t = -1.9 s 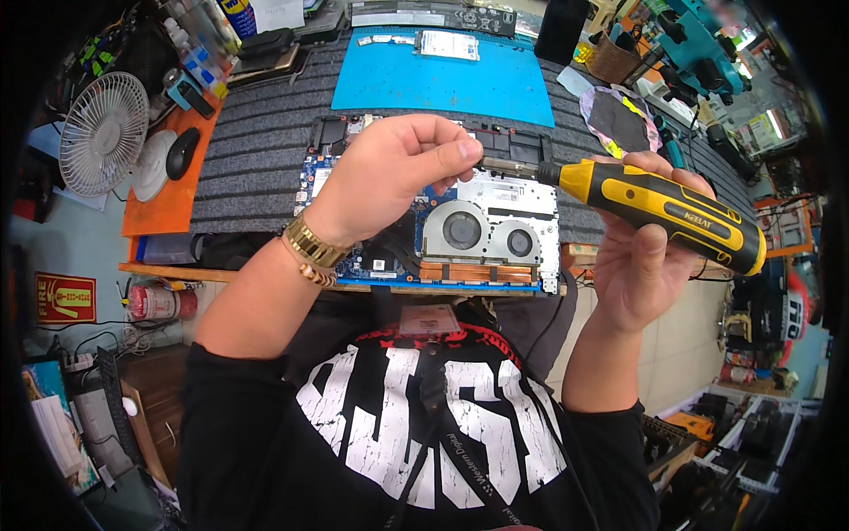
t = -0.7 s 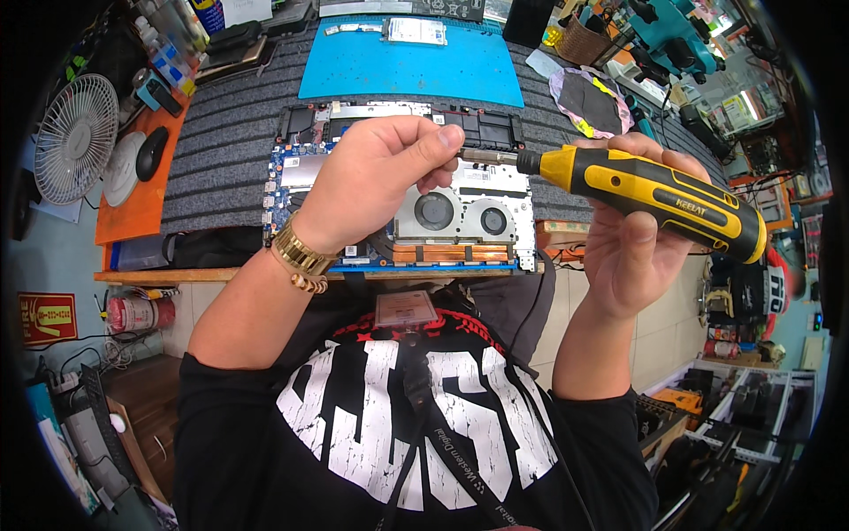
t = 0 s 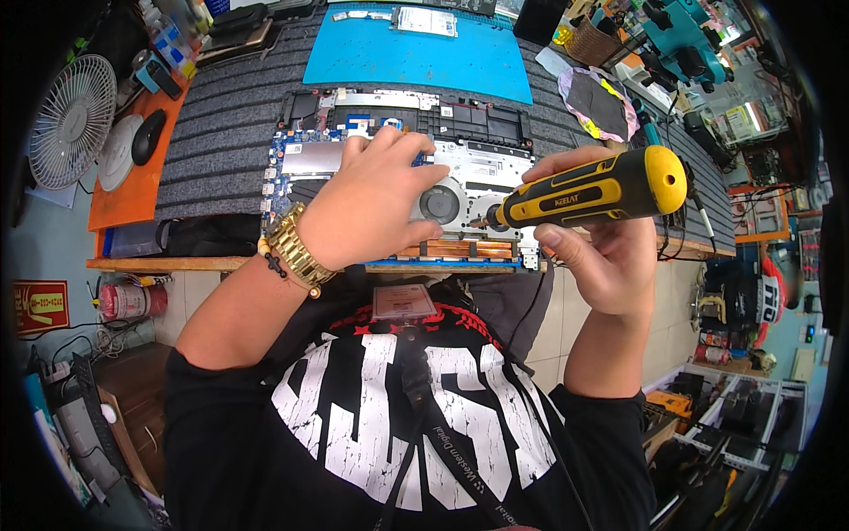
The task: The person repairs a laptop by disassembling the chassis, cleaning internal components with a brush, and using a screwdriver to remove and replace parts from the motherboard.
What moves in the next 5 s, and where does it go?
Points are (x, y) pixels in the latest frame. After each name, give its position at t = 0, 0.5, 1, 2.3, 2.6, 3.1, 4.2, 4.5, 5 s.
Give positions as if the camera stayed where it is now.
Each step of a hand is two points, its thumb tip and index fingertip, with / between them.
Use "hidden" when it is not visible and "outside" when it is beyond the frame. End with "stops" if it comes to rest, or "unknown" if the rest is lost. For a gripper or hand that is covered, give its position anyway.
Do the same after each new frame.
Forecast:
yellow and black electric screwdriver: (584, 194) (563, 199) (548, 210) (680, 200) (703, 217) (705, 232) (655, 225) (630, 217) (613, 209)
left hand: (430, 230)/(443, 176) (427, 232)/(441, 178) (434, 198)/(442, 159) (487, 19)/(478, 12) (565, 109)/(541, 109) (559, 168)/(546, 166) (496, 225)/(509, 195) (484, 235)/(506, 201) (486, 232)/(506, 201)
right hand: (540, 230)/(556, 174) (512, 239)/(523, 188) (506, 250)/(518, 187) (647, 217)/(685, 168) (700, 231)/(718, 191) (705, 251)/(721, 200) (617, 243)/(651, 194) (588, 244)/(616, 192) (567, 245)/(591, 195)

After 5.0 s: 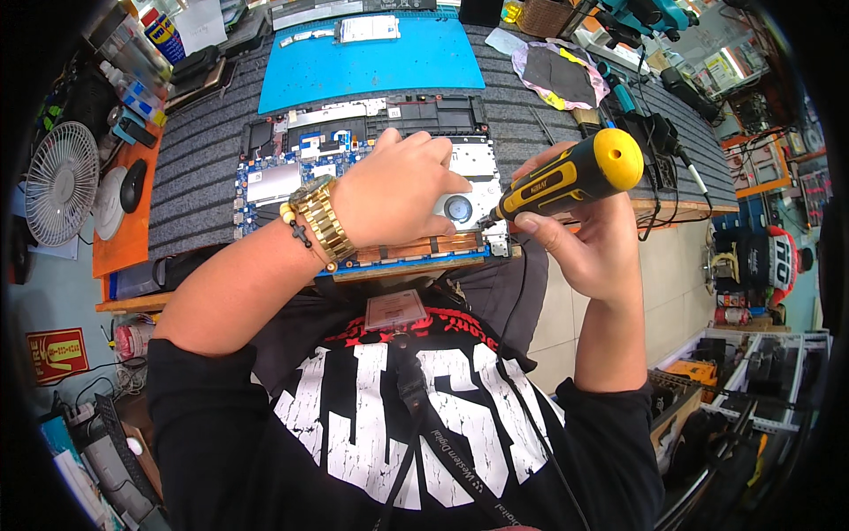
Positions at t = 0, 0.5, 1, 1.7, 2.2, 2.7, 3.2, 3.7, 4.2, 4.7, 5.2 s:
yellow and black electric screwdriver: (566, 178) (554, 202) (628, 218) (639, 150) (633, 141) (576, 117) (463, 104) (410, 117) (394, 113) stops
left hand: (448, 225)/(464, 191) (431, 48)/(426, 43) (436, 23)/(429, 22) (417, 15)/(403, 21) (400, 97)/(392, 100) (342, 148)/(341, 133) (328, 233)/(333, 200) (354, 274)/(358, 233) (354, 275)/(358, 234) unknown
right hand: (522, 225)/(539, 168) (515, 236)/(532, 182) (584, 240)/(622, 176) (608, 165)/(642, 116) (623, 151)/(643, 101) (567, 139)/(586, 64) (408, 153)/(439, 79) (363, 174)/(379, 108) (352, 179)/(360, 109) (346, 183)/(353, 112) (347, 185)/(353, 114)

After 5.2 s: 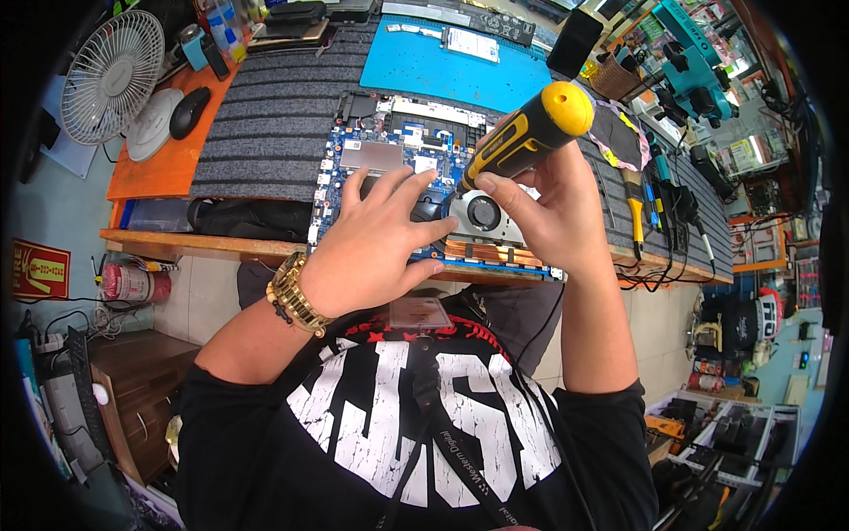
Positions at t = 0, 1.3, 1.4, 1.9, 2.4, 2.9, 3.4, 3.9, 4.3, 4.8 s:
yellow and black electric screwdriver: (528, 135) (621, 181) (616, 177) (619, 178) (621, 176) (618, 177) stops
left hand: (434, 266)/(450, 228) (445, 176)/(452, 167) (465, 151)/(465, 142) (501, 82)/(498, 78) (522, 55)/(515, 53) (529, 31)/(519, 27) (348, 12)/(335, 27) (339, 52)/(350, 42) (349, 58)/(356, 49) (350, 58)/(356, 50)
right hand: (482, 183)/(504, 124) (611, 177)/(616, 180) (610, 177)/(617, 179) (612, 181)/(623, 177) (614, 182)/(625, 177) (614, 180)/(624, 176) (621, 178)/(626, 173) (629, 182)/(631, 177) stops

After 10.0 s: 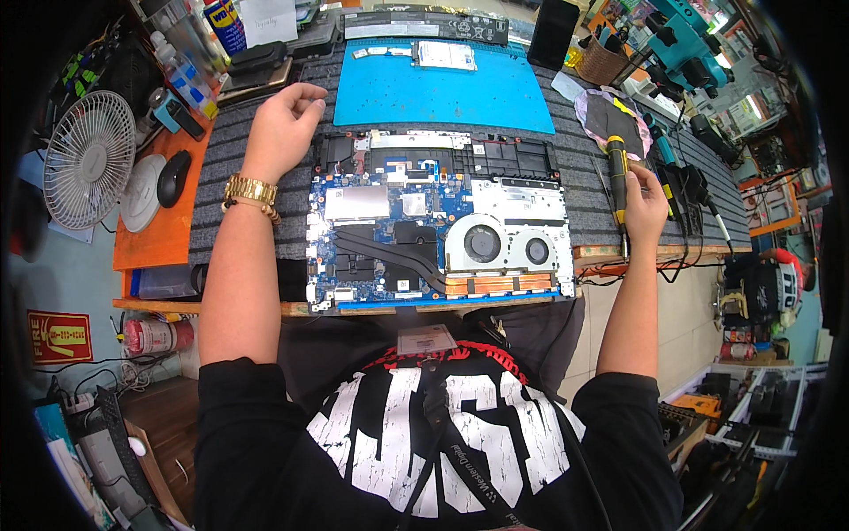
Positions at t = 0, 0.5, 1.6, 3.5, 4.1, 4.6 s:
silver hard drive with ribbon cable: (446, 56) (446, 56) (446, 56) (446, 56) (442, 55) (459, 35)
right hand: (632, 174)/(632, 167) (633, 173)/(633, 167) (632, 174)/(632, 168) (464, 71)/(451, 28) (464, 73)/(439, 35) (474, 55)/(459, 23)

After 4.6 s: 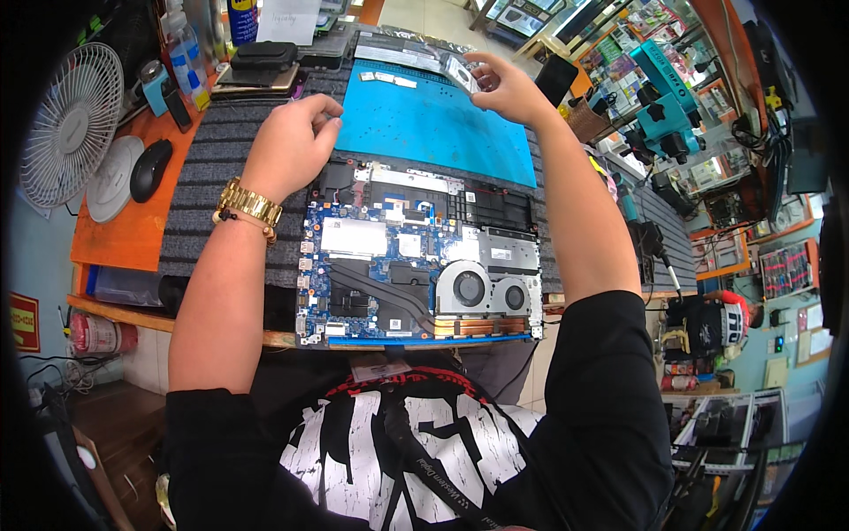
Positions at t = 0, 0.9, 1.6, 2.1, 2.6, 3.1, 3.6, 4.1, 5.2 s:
silver hard drive with ribbon cable: (463, 77) (557, 139) (583, 263) (583, 310) (590, 299) (603, 301) (621, 326) (614, 343) (618, 330)
yellow-handled paintbrush: hidden hidden (607, 251) (607, 251) (609, 254) (646, 274) (676, 381) (656, 380) (652, 387)
left hand: (336, 124)/(337, 116) (332, 123)/(332, 118) (507, 241)/(506, 189) (606, 301)/(596, 271) (606, 271)/(606, 265) (616, 257)/(625, 279) (639, 303)/(631, 320) (632, 322)/(623, 341) (632, 305)/(628, 322)
right hand: (473, 100)/(464, 64) (596, 146)/(535, 120) (622, 276)/(566, 239) (606, 310)/(577, 290) (607, 270)/(612, 260) (645, 290)/(640, 282) (683, 390)/(680, 386) (666, 378)/(660, 378) (653, 390)/(647, 393)

